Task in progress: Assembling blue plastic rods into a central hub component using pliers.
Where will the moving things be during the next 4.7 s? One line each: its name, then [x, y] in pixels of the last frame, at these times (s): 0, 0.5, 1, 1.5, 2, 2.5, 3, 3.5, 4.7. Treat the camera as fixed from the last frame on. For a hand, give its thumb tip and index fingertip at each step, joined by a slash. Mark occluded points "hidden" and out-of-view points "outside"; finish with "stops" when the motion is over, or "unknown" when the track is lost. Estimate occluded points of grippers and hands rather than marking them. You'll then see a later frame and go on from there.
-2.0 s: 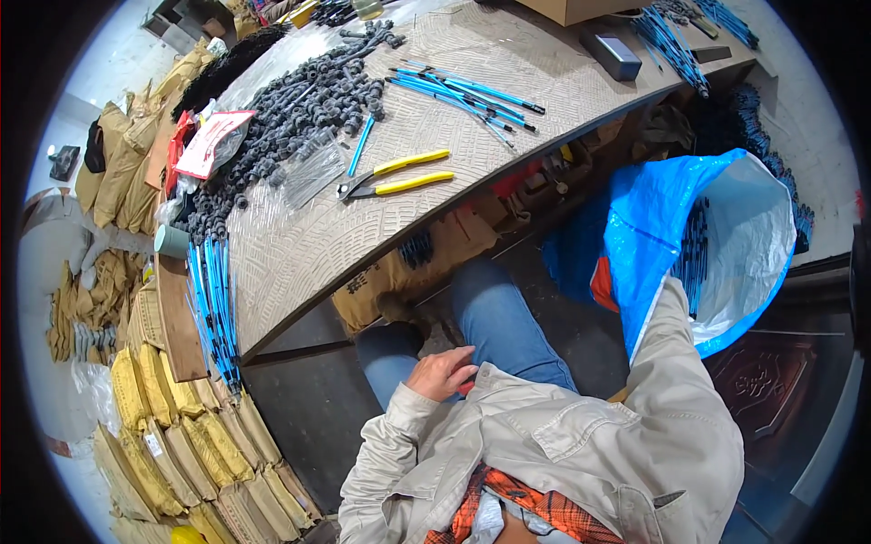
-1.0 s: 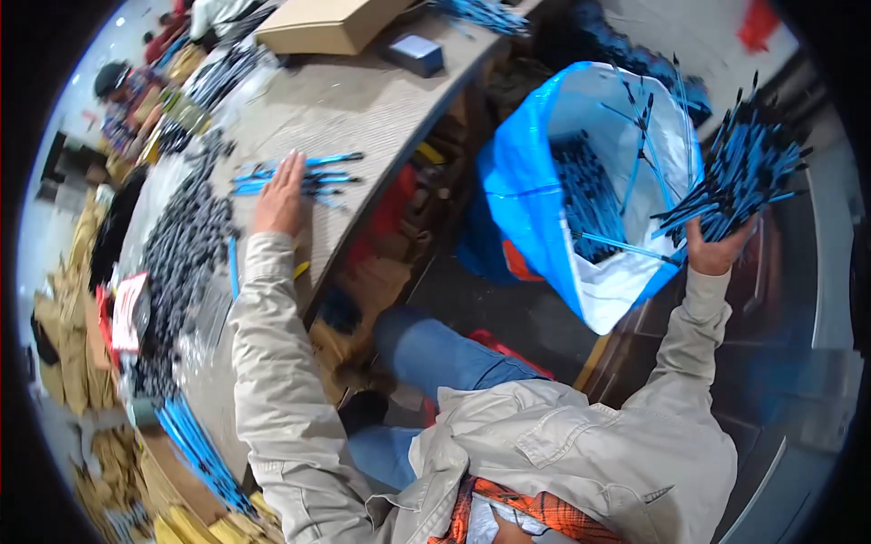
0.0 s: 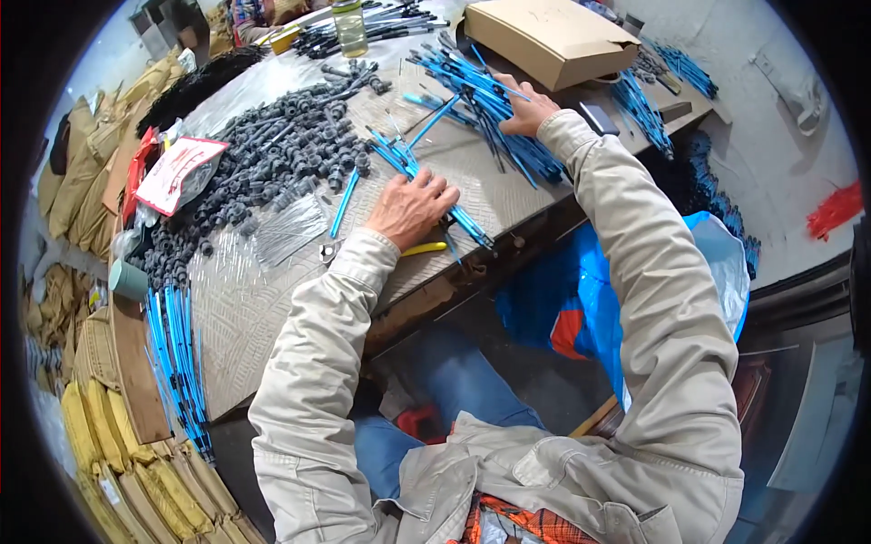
large bunch of blue rods: [487, 106] [507, 120] stops
bundle of black-tipped blue folding rods: hidden [558, 233] [588, 263] [649, 340] [316, 442] [286, 424] [287, 424] [319, 395] [343, 455]
left hand: [436, 199]/[439, 190] [423, 190]/[444, 169] [436, 223]/[455, 197] [483, 378]/[486, 353] [268, 449]/[249, 401] [280, 443]/[266, 411] [302, 414]/[295, 383] [233, 441]/[241, 389] [260, 456]/[267, 451]
right hand: [495, 123]/[491, 76] [581, 209]/[591, 216] [578, 270]/[574, 281] [750, 361]/[724, 346] [459, 450]/[413, 431] [429, 392]/[389, 400] [352, 458]/[339, 417] [379, 381]/[370, 353] [405, 454]/[405, 446]

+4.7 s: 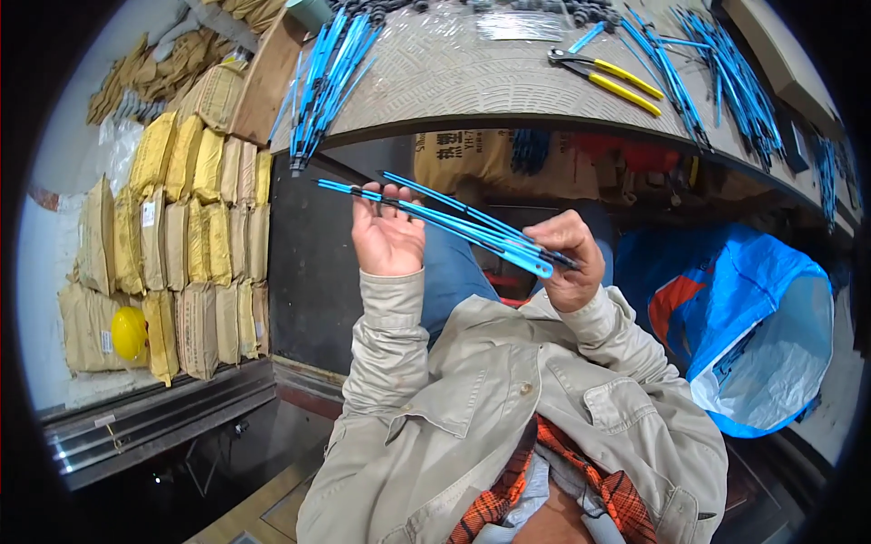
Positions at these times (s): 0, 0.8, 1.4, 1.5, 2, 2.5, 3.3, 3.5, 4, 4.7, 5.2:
bundle of black-tipped blue folding rods: [456, 224] [436, 217] [480, 215] [474, 192] [466, 182] [487, 191] [545, 224] [554, 212] [507, 180] [550, 198] [487, 149]
blue folding rod: [670, 82] [656, 68] [647, 65] [586, 114] [515, 182] [498, 177] hidden hidden hidden hidden hidden
blue folding rod: [680, 84] [680, 84] [680, 84] [680, 84] [680, 84] [680, 84] [687, 117] [627, 221] [524, 171] hidden hidden
left hand: [358, 189]/[370, 187] [354, 174]/[367, 166] [452, 157]/[472, 150] [447, 133]/[470, 127] [470, 145]/[472, 135] [443, 159]/[459, 151] [535, 166]/[563, 185] [549, 137]/[582, 149] [477, 122]/[483, 108] [541, 151]/[571, 164] [498, 122]/[497, 107]
right hand: [521, 260]/[533, 246] [661, 68]/[676, 72] [676, 112]/[664, 117] [625, 173]/[605, 178] [543, 219]/[530, 216] [585, 171]/[582, 171] [656, 120]/[661, 109] [581, 124]/[587, 100] [627, 76]/[628, 64] [744, 73]/[742, 70] [570, 209]/[544, 212]

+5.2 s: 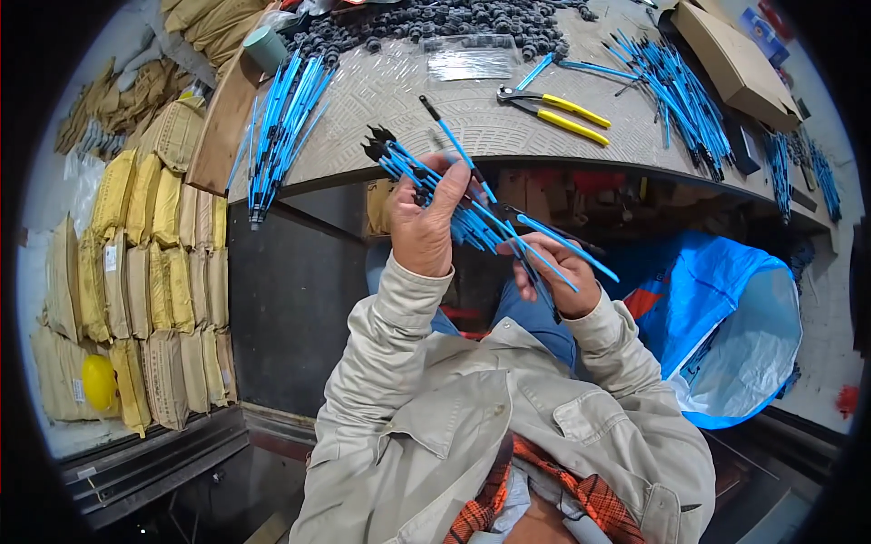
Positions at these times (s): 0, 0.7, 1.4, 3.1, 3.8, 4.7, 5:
bundle of black-tipped blue folding rods: [446, 197] [497, 230] [502, 214] [498, 230] [492, 185] [482, 209] [484, 182]
left hand: [457, 171]/[456, 154] [495, 192]/[487, 178] [497, 192]/[506, 182] [490, 197]/[503, 190] [505, 166]/[507, 152] [479, 166]/[488, 151] [475, 137]/[489, 124]
right hand: [529, 248]/[503, 252] [513, 242]/[514, 240] [677, 80]/[684, 88] [721, 83]/[725, 86] [565, 202]/[566, 186] [724, 155]/[718, 149] [591, 230]/[589, 215]

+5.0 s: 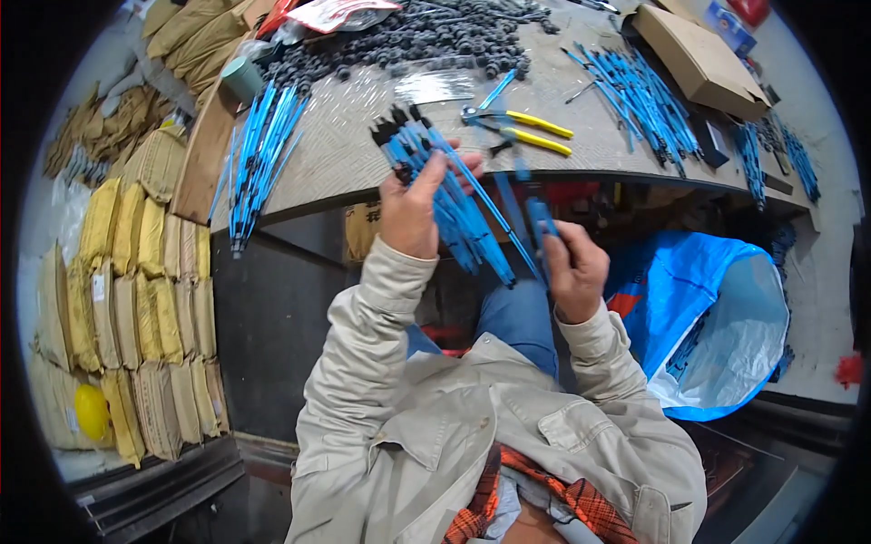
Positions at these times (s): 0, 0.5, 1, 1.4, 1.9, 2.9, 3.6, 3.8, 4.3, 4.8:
bundle of black-tipped blue folding rods: [446, 201] [431, 221] [468, 244] [479, 263] [481, 253] [403, 234] [413, 221] [408, 189] [403, 170] [400, 167]
thin metal wire: hidden hidden hidden hidden hidden hidden hidden hidden [431, 85] [423, 147]
left hand: [435, 159]/[449, 146] [444, 191]/[442, 169] [500, 275]/[500, 248] [507, 293]/[512, 271] [508, 284]/[508, 275] [438, 231]/[455, 207] [439, 270]/[450, 242] [433, 221]/[441, 196] [416, 182]/[427, 164] [418, 183]/[425, 166]
right hand: [553, 238]/[550, 223] [516, 248]/[513, 224] [474, 265]/[472, 237] [498, 287]/[491, 272] [483, 267]/[472, 253] [491, 284]/[414, 308] [469, 121]/[419, 138] [443, 75]/[439, 77] [438, 80]/[441, 80] [459, 141]/[442, 134]

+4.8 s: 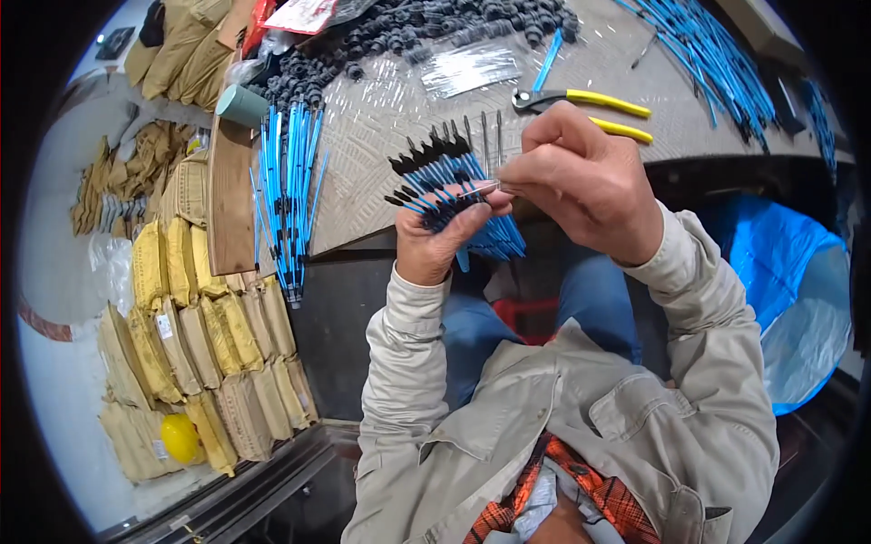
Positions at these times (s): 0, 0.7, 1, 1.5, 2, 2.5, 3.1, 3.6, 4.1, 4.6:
thin metal wire: [483, 189] [470, 186] [468, 183] [467, 183] [458, 188] stops
left hand: [482, 215]/[487, 189] [482, 223]/[486, 195] [484, 223]/[487, 195] [485, 218]/[484, 192] [485, 218]/[482, 206] [486, 224]/[477, 220] [487, 221]/[486, 206] [490, 217]/[487, 206] [497, 223]/[495, 211] [500, 223]/[495, 208]
right hand: [527, 172]/[505, 170] [522, 183]/[490, 176] [513, 184]/[490, 172] [514, 185]/[492, 174] [509, 185]/[488, 177] [504, 185]/[489, 175] [505, 188]/[492, 176] [500, 186]/[483, 176] [504, 186]/[482, 172] [509, 191]/[481, 179]

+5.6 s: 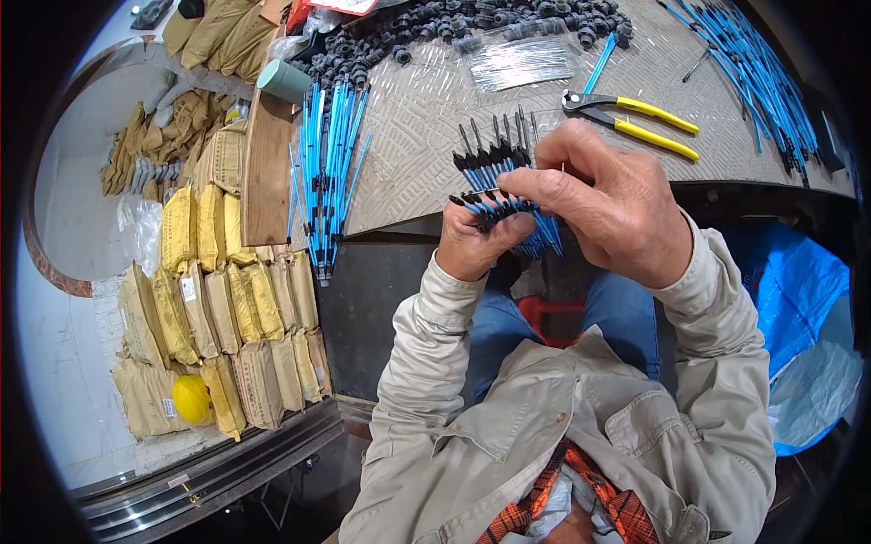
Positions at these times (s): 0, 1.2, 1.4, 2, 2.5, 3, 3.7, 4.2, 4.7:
bundle of black-tipped blue folding rods: [501, 188] [523, 205] [506, 194] [533, 180] [513, 178] [508, 179] [505, 186] stops
thin metal wire: [501, 190] [558, 224] [516, 200] [518, 191] [520, 182] [515, 184] [517, 190] [521, 189] [525, 192]
thin metal wire: hidden hidden hidden [541, 24] [553, 126] [544, 122] [531, 134] [520, 144] [517, 145]
left hand: [529, 226]/[525, 208] [559, 240]/[565, 216] [551, 230]/[554, 206] [564, 217]/[568, 196] [549, 209]/[553, 190] [545, 213]/[548, 192] [547, 217]/[551, 197] [545, 222]/[547, 203] [543, 226]/[547, 200]
right hand: [551, 196]/[525, 180] [515, 172]/[493, 167] [499, 110]/[475, 101] [549, 39]/[547, 38] [588, 134]/[568, 129] [588, 128]/[558, 122] [564, 144]/[549, 136] [541, 143]/[518, 129] [530, 154]/[510, 146]

